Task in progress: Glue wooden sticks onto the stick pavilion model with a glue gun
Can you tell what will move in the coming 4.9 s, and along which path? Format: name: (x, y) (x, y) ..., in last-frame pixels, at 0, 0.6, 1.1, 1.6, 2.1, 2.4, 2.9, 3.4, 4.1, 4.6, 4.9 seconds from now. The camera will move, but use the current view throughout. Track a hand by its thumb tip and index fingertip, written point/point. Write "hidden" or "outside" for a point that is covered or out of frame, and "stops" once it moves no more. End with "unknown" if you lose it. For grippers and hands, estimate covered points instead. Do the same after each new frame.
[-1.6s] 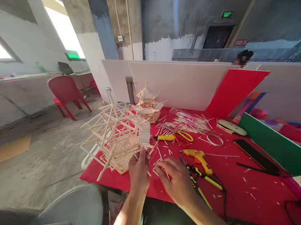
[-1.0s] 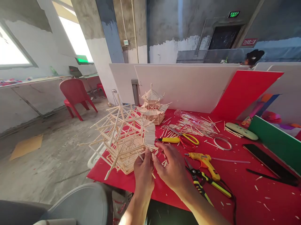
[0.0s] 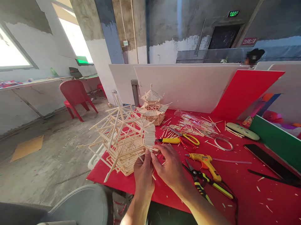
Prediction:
thin wooden stick: (152, 176) (152, 177) (152, 176) hidden hidden hidden hidden hidden hidden (156, 168) (166, 171)
left hand: (151, 150)/(152, 150) (147, 150)/(151, 152) (149, 150)/(151, 155) (148, 151)/(149, 148) (148, 151)/(150, 148) (148, 151)/(149, 146) (147, 150)/(147, 144) (148, 150)/(148, 144) (148, 151)/(150, 148) (150, 166)/(157, 166) (161, 169)/(165, 173)
right hand: (154, 153)/(152, 148) (153, 154)/(152, 147) (153, 154)/(152, 145) (154, 153)/(152, 147) (153, 153)/(152, 147) (154, 153)/(152, 147) (154, 153)/(152, 147) (154, 153)/(152, 147) (154, 154)/(153, 146) (168, 165)/(164, 163) (184, 167)/(181, 166)

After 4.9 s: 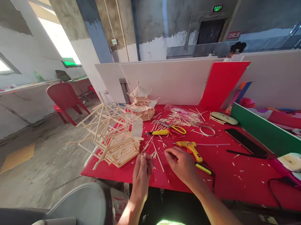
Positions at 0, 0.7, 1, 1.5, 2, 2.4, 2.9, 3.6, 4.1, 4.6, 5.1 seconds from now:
thin wooden stick: (150, 157) (148, 151) (148, 153) hidden hidden hidden hidden hidden (142, 167) (136, 161) (142, 157)
scissors with red and yellow handles: (170, 128) (172, 126) (180, 141) (181, 179) (177, 182) (172, 181) (168, 177) (168, 176) (181, 141) (186, 124) (181, 125)
left hand: (144, 156)/(150, 160) (149, 152)/(148, 150) (150, 154)/(148, 151) (159, 175)/(162, 176) (155, 176)/(160, 177) (151, 176)/(155, 181) (148, 169)/(151, 176) (152, 168)/(156, 171) (150, 166)/(149, 169) (137, 156)/(141, 154) (138, 148)/(139, 149)
right hand: (167, 153)/(165, 153) (173, 130)/(173, 126) (174, 146)/(174, 129) (179, 192)/(170, 166) (174, 198)/(165, 172) (170, 196)/(162, 170) (166, 191)/(159, 169) (168, 183)/(161, 169) (177, 145)/(178, 136) (181, 125)/(182, 124) (143, 162)/(145, 173)

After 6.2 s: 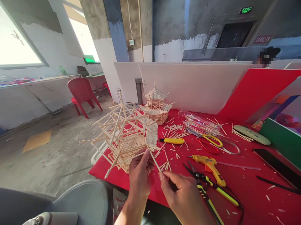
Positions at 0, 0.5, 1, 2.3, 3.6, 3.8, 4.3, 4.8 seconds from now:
thin wooden stick: (157, 166) (156, 165) (154, 162) (151, 159) (152, 160) (151, 159) stops
left hand: (150, 150)/(150, 151) (150, 149)/(150, 149) (150, 149)/(149, 150) (147, 149)/(147, 149) (148, 151)/(148, 151) (148, 152)/(148, 151) (148, 153)/(149, 159) (145, 150)/(147, 159)
right hand: (162, 176)/(160, 181) (159, 174)/(161, 186) (154, 165)/(155, 176) (150, 159)/(149, 170) (149, 160)/(151, 171) (148, 161)/(151, 172) (149, 160)/(151, 170) (149, 158)/(147, 168)

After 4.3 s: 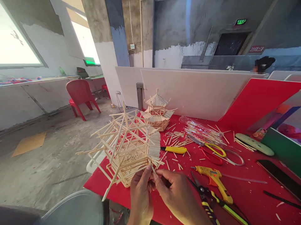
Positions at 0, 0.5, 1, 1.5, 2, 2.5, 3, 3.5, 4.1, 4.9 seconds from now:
left hand: (152, 167)/(152, 173) (148, 164)/(150, 173) (149, 166)/(150, 176) (152, 168)/(151, 177) (151, 168)/(150, 177) stops

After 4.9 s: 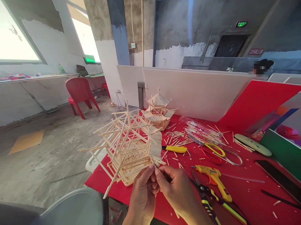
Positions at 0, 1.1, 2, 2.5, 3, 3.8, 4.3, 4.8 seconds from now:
thin wooden stick: (158, 172) (158, 172) (158, 173) (158, 173) (158, 173) (159, 178) (159, 181) (160, 187)

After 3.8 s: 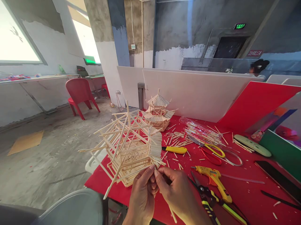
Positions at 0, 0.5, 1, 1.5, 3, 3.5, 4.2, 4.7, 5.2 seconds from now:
thin wooden stick: (159, 178) (159, 182) (160, 187) (159, 190) stops

